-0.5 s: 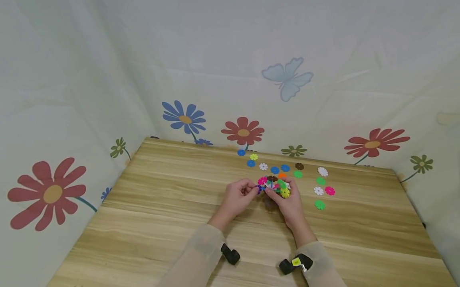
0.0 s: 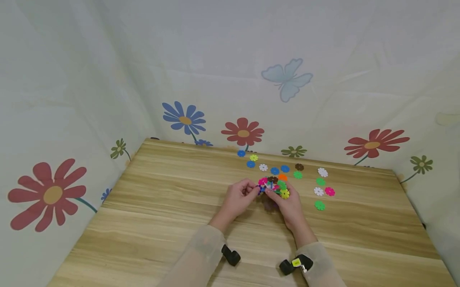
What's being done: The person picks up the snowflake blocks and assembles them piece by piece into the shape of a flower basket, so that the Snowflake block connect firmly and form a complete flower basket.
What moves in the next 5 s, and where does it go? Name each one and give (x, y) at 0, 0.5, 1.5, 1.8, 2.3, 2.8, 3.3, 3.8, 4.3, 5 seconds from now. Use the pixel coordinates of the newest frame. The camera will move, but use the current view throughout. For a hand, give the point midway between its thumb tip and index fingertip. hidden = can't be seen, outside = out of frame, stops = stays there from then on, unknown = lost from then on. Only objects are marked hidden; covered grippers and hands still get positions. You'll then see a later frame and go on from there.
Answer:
purple snowflake block: (260, 189) (261, 188) (266, 178) (266, 178) (265, 180) (264, 179) (264, 179) (261, 182) stops
blue snowflake block: (242, 153) (242, 153) (242, 153) (241, 154) (242, 159) (247, 179) (256, 189) (259, 191) stops
left hand: (254, 188) (255, 186) (233, 156) (236, 154) (237, 158) (241, 178) (249, 186) (253, 190) stops

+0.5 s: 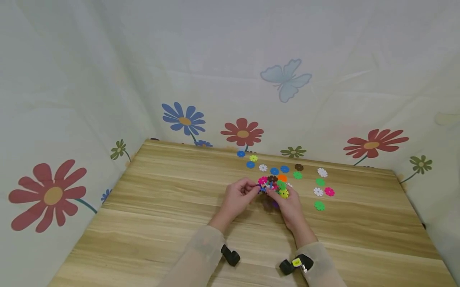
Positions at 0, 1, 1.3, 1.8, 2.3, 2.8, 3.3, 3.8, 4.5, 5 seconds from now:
purple snowflake block: (260, 188) (265, 178) (265, 179) (264, 180) (264, 179) (264, 179) (261, 182) (261, 182) (259, 185) (262, 181)
blue snowflake block: (241, 154) (241, 154) (241, 154) (242, 159) (246, 179) (256, 189) (259, 192) (260, 192) (261, 194) (258, 187)
left hand: (254, 186) (233, 156) (235, 154) (237, 159) (241, 178) (249, 186) (253, 191) stops

